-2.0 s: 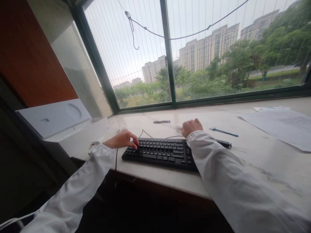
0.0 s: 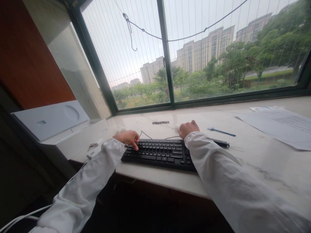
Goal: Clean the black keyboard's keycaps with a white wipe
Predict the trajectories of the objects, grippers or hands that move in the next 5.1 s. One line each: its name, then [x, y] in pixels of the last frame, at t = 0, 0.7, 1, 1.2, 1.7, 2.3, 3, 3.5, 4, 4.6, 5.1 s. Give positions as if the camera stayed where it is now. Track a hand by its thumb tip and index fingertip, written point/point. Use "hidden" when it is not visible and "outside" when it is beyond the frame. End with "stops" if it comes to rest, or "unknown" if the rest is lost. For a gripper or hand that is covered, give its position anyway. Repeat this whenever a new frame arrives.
white wipe: [176, 129] [176, 129] [176, 129] [176, 129] [176, 129] [176, 129] [176, 129] [176, 129] [180, 132] [169, 123] [171, 124]
black keycap: hidden hidden hidden hidden hidden [153, 123] [157, 119] [160, 115] [168, 124] [169, 122] [170, 121]
left hand: [136, 150]/[135, 144] [136, 149]/[137, 142] [136, 149]/[135, 142] [137, 149]/[134, 143] [137, 151]/[134, 142] [148, 123]/[147, 122] unknown
right hand: [178, 130]/[182, 132] [179, 130]/[183, 133] [178, 129]/[182, 132] [178, 129]/[182, 132] [178, 129]/[182, 132] [181, 129]/[184, 131] [181, 130]/[182, 130] [187, 133]/[185, 130] [186, 132]/[187, 132] [170, 123]/[172, 123] [170, 122]/[169, 128]

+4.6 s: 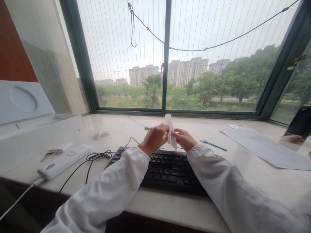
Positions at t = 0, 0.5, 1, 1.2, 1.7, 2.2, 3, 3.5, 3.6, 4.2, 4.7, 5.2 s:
white wipe: [171, 131] [172, 133] [173, 139] [173, 139] [175, 140] [174, 140] [175, 133] [175, 135] [175, 135] [182, 134] [174, 142] [174, 142]
left hand: [168, 134]/[169, 132] [167, 134]/[171, 127] [169, 133]/[169, 130] [169, 134]/[171, 130] [171, 133]/[173, 125] [170, 131]/[172, 128] [168, 132]/[169, 129] stops
right hand: [169, 131]/[170, 132] [169, 131]/[165, 137] [170, 129]/[166, 134] [170, 129]/[166, 135] [171, 128]/[168, 134] [172, 127]/[166, 131] [171, 129]/[168, 130] [173, 127]/[167, 131] [173, 127]/[167, 132] [179, 128]/[180, 130] [177, 127]/[178, 126] [170, 130]/[169, 130]

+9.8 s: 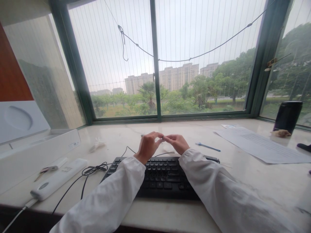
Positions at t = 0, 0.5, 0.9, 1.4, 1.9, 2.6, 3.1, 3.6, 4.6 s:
black keycap: [163, 138] [164, 138] [163, 138] [161, 139] [133, 153] [125, 172] stops
left hand: [164, 140]/[164, 137] [165, 140]/[164, 138] [164, 140]/[164, 139] [162, 140]/[162, 138] [134, 155]/[135, 153] [125, 176]/[126, 169] [124, 175]/[128, 170] stops
right hand: [163, 137]/[162, 139] [163, 137]/[162, 139] [163, 138]/[162, 140] [165, 136]/[165, 140] [167, 142]/[169, 145] [168, 144]/[170, 147] stops

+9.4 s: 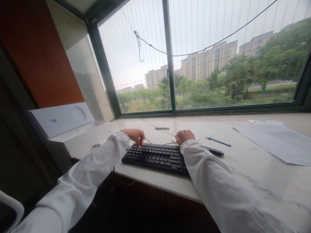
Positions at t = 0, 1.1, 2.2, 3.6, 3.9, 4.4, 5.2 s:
white wipe: [173, 138] [173, 138] hidden [168, 132] stops
black keycap: hidden [156, 128] [169, 130] stops
left hand: [139, 149]/[140, 144] [155, 129]/[155, 128] [171, 132]/[169, 132] [170, 131]/[171, 129] stops
right hand: [176, 136]/[178, 139] [181, 138]/[185, 138] unknown

